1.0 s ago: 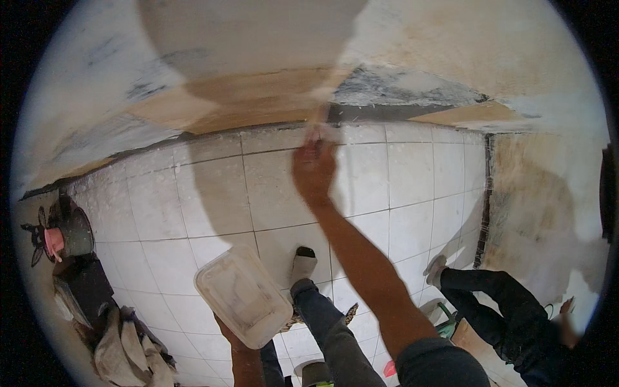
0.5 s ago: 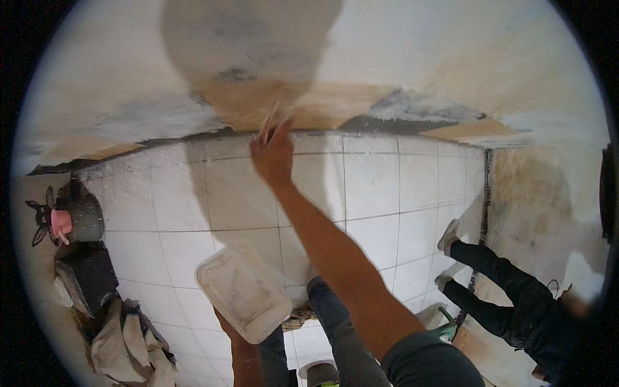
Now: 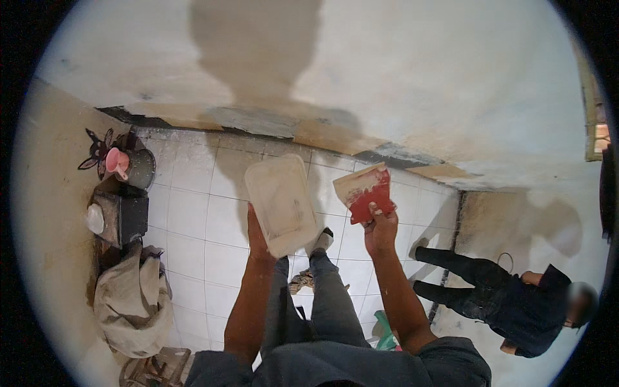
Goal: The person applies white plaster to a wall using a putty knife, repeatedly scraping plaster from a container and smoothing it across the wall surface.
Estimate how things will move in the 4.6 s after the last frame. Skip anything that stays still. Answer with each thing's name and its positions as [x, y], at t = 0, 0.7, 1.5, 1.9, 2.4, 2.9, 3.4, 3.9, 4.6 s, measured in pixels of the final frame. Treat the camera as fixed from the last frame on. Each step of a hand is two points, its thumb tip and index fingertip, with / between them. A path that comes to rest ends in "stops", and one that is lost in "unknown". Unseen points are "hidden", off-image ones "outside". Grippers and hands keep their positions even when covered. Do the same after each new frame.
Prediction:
translucent plastic plaster container: [281, 205] [271, 211] [223, 186] [237, 179] [265, 172] [331, 146] [340, 137] [336, 133] [351, 134]
red putty knife: [365, 192] [369, 216] [312, 221] [297, 222] [343, 184] [515, 130] [539, 80] [567, 113] [465, 92]
left hand: [247, 204]/[270, 189] [206, 210]/[269, 178] [170, 194]/[221, 159] [178, 190]/[230, 153] [220, 179]/[264, 160] [290, 127]/[328, 121] [301, 117]/[335, 110] [295, 113]/[328, 104] [308, 113]/[344, 106]
right hand: [373, 205]/[376, 197] [403, 240]/[393, 234] [343, 230]/[336, 240] [323, 216]/[315, 223] [378, 189]/[366, 176] [505, 128]/[509, 128] [523, 91]/[529, 85] [566, 121]/[566, 113] [469, 106]/[460, 101]

